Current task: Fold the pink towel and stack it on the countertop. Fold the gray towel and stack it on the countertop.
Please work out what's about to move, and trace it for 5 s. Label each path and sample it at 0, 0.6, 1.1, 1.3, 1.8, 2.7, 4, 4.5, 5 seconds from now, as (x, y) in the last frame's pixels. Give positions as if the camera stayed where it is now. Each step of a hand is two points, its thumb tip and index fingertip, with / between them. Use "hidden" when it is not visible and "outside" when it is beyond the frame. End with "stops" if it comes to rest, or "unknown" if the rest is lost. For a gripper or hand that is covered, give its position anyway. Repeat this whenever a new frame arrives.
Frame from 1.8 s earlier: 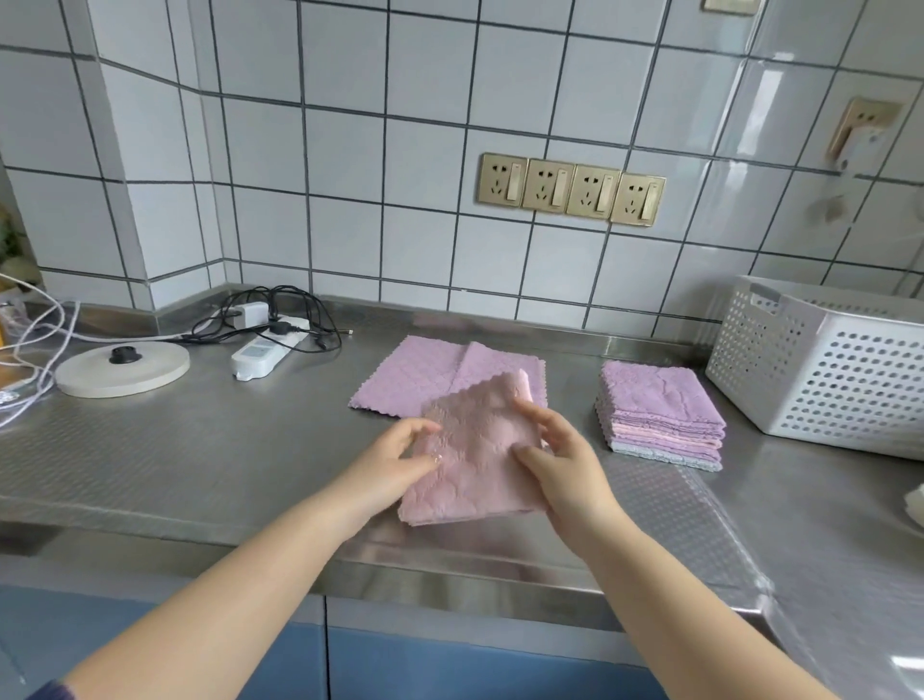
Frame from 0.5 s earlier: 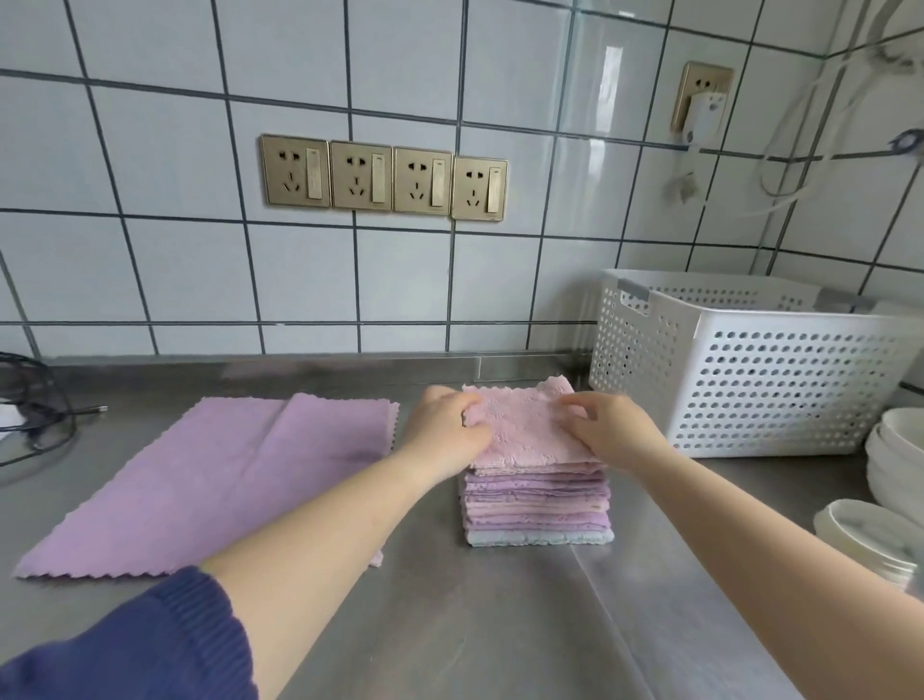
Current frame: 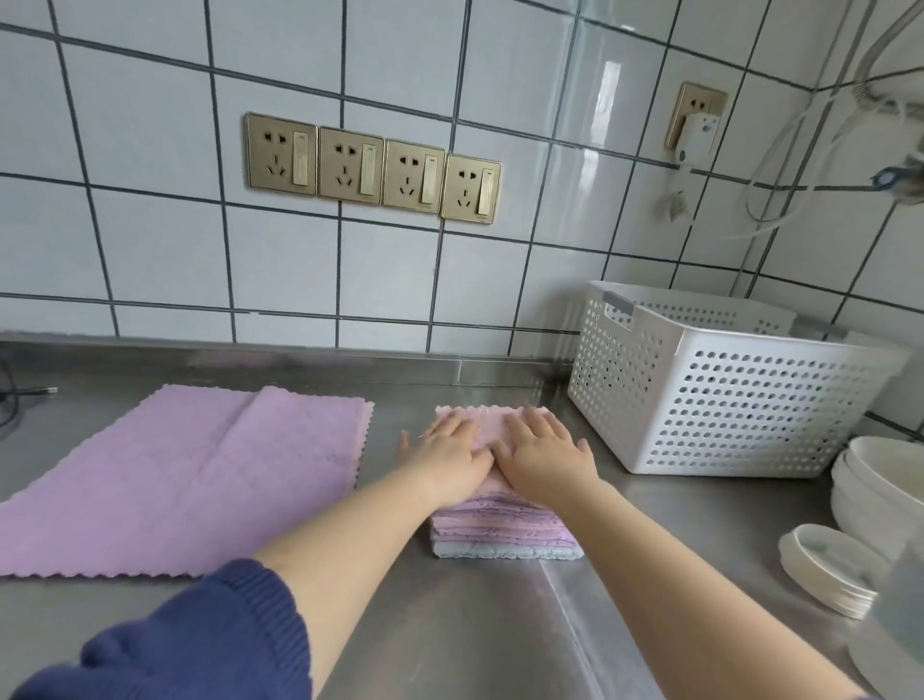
gray towel with purple back: (195, 473) (195, 473) (209, 470) (208, 466) (220, 455) outside outside outside outside
left hand: (485, 441)/(472, 412) (291, 499)/(294, 516) (181, 543)/(180, 556) (168, 512)/(183, 518) (19, 519)/(63, 504) outside outside outside/(143, 603) outside/(64, 624)
right hand: (497, 436)/(508, 413) (361, 489)/(360, 474) (265, 544)/(282, 547) (239, 547)/(285, 550) (322, 517)/(302, 513) (350, 668)/outside (364, 561)/(386, 569) outside/(173, 620) outside/(312, 578)

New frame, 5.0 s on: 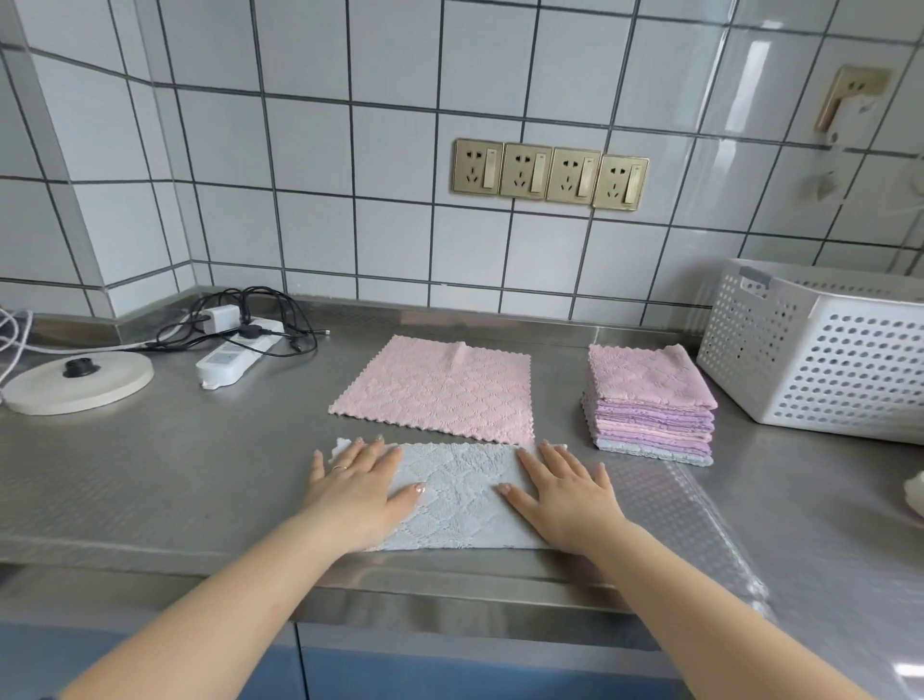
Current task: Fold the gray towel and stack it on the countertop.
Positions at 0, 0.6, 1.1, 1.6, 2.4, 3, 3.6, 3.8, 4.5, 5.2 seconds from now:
gray towel with purple back: (462, 497) (447, 496) (450, 499) (486, 485) (405, 511) (408, 499) (422, 514) (418, 509) (551, 430) (647, 358)
left hand: (419, 481)/(399, 440) (617, 632)/(584, 551) (672, 611)/(593, 515) (464, 496)/(470, 449) (331, 567)/(342, 537) (391, 489)/(405, 447) (387, 498)/(389, 454) (390, 497)/(387, 452) (504, 443)/(506, 398) (615, 359)/(613, 340)
right hand: (499, 480)/(520, 443) (624, 477)/(615, 442) (640, 485)/(624, 450) (564, 419)/(550, 456) (418, 454)/(436, 464) (401, 506)/(394, 464) (434, 534)/(469, 474) (432, 529)/(443, 456) (600, 434)/(586, 392) (688, 352)/(674, 338)

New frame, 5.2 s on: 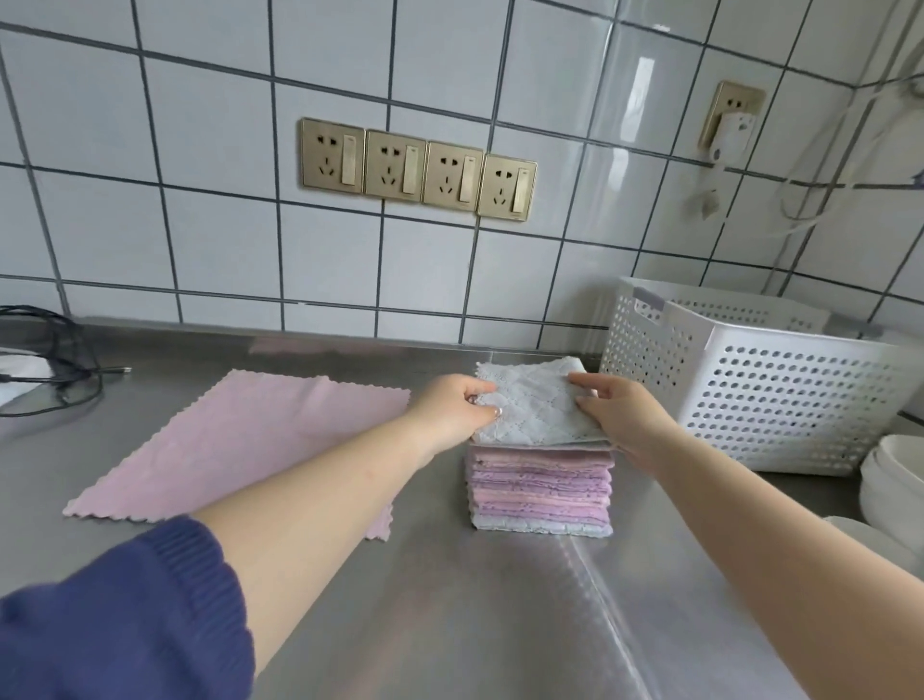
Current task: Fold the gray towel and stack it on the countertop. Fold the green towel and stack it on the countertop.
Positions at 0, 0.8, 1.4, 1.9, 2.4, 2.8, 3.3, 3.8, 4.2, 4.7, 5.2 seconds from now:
gray towel with purple back: (534, 404) (530, 427) (542, 422) stops
green towel with pink back: (253, 440) (253, 440) (253, 440) (263, 449) (256, 456) (200, 615) outside (251, 654) (260, 630) (244, 646) (238, 659)
left hand: (495, 408)/(495, 381) (523, 418)/(518, 395) (389, 474)/(391, 436) (172, 516)/(160, 518) (137, 523)/(151, 513) (104, 625)/(120, 623) outside (82, 581)/(55, 578) (110, 554)/(91, 538) (245, 601)/(282, 542) (180, 609)/(181, 535)
right hand: (580, 395)/(565, 376) (533, 413)/(541, 396) (477, 431)/(475, 406) (316, 527)/(318, 530) (344, 517)/(334, 517) (365, 615)/(355, 613) outside/(399, 692) (411, 545)/(432, 522) (415, 538)/(430, 518) (264, 601)/(276, 543) (328, 614)/(371, 534)

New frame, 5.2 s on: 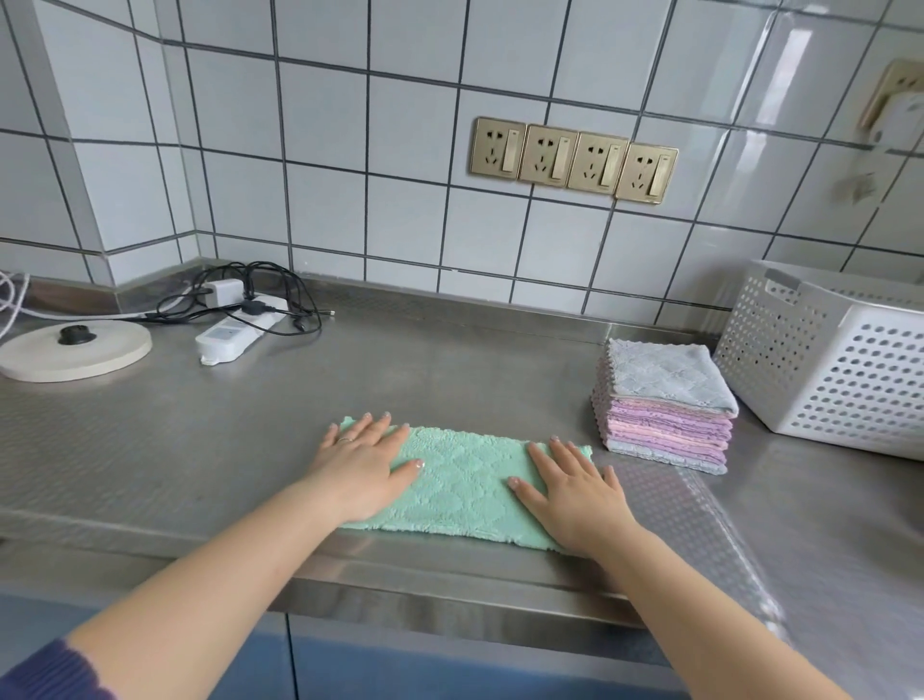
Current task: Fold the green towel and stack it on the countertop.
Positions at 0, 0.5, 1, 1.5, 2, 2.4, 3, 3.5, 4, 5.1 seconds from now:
green towel with pink back: (465, 485) (451, 484) (456, 487) (506, 479) (431, 491) (424, 496) (419, 497) (417, 496) (416, 486) (434, 492)
left hand: (418, 456)/(406, 417) (546, 568)/(552, 523) (644, 602)/(580, 521) (519, 504)/(521, 457) (382, 537)/(380, 466) (358, 527)/(353, 501) (354, 515)/(357, 507) (346, 518)/(352, 507) (360, 523)/(407, 474) (425, 482)/(427, 433)
right hand: (511, 477)/(531, 438) (582, 454)/(587, 434) (649, 487)/(646, 459) (573, 435)/(564, 428) (453, 427)/(451, 411) (444, 439)/(443, 428) (443, 438)/(439, 435) (434, 428)/(439, 427) (407, 537)/(423, 510) (417, 509)/(449, 462)

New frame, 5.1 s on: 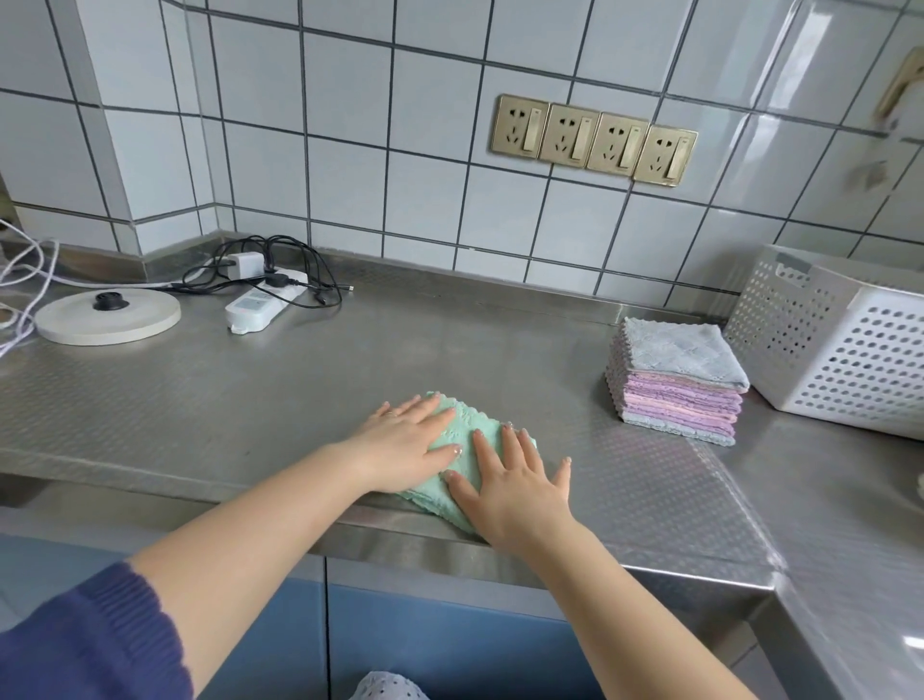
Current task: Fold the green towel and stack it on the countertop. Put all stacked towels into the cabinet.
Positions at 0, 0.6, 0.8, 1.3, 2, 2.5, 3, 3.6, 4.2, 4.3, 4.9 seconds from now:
green towel with pink back: (462, 455) (460, 453) (485, 432) (616, 344) (679, 343) (675, 354) (663, 332) (475, 275) (272, 254) (265, 269) outside
stack of folded towels: (676, 395) (676, 395) (676, 395) (676, 395) (676, 395) (681, 393) (666, 372) (459, 317) (159, 313) (140, 334) outside
left hand: (455, 445)/(455, 401) (429, 438)/(430, 398) (444, 414)/(440, 370) (587, 331)/(594, 297) (653, 329)/(653, 310) (656, 330)/(611, 366) (640, 309)/(637, 333) (443, 228)/(450, 299) (225, 190)/(303, 273) (236, 234)/(303, 277) outside/(134, 548)
right hand: (451, 467)/(477, 427) (489, 465)/(497, 391) (534, 433)/(530, 387) (655, 347)/(649, 319) (714, 346)/(706, 328) (719, 340)/(695, 361) (708, 326)/(676, 351) (519, 256)/(507, 292) (254, 210)/(342, 295) (225, 202)/(337, 308) unknown

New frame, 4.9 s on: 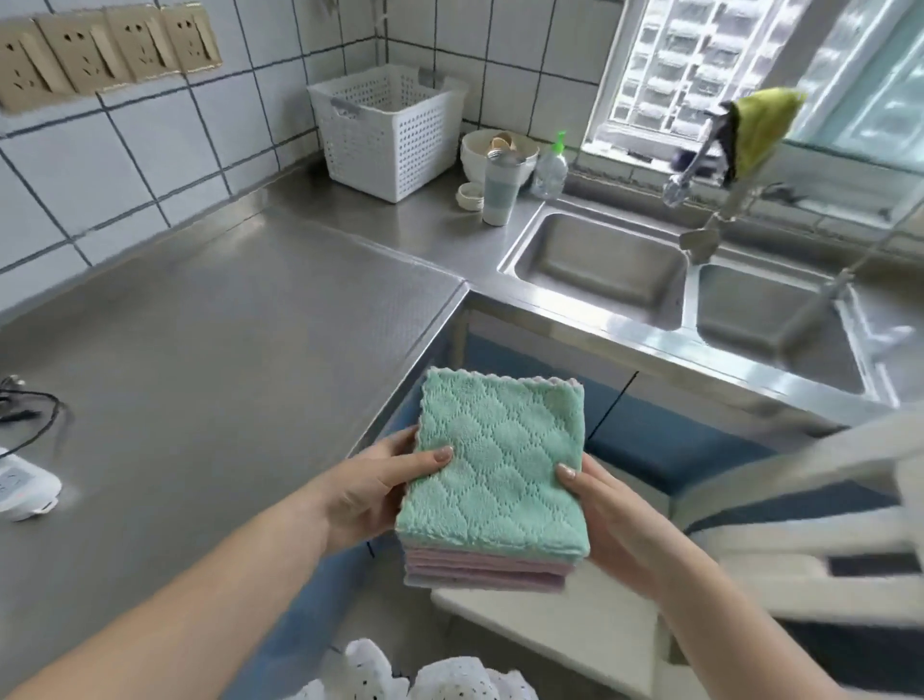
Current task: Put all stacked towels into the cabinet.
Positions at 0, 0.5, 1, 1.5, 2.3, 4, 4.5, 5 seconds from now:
green towel with pink back: (497, 462) outside hidden hidden hidden hidden hidden hidden
stack of folded towels: (488, 556) outside outside hidden hidden hidden hidden hidden
left hand: (454, 456)/(460, 433) outside unknown
right hand: (548, 476)/(526, 443) outside unknown

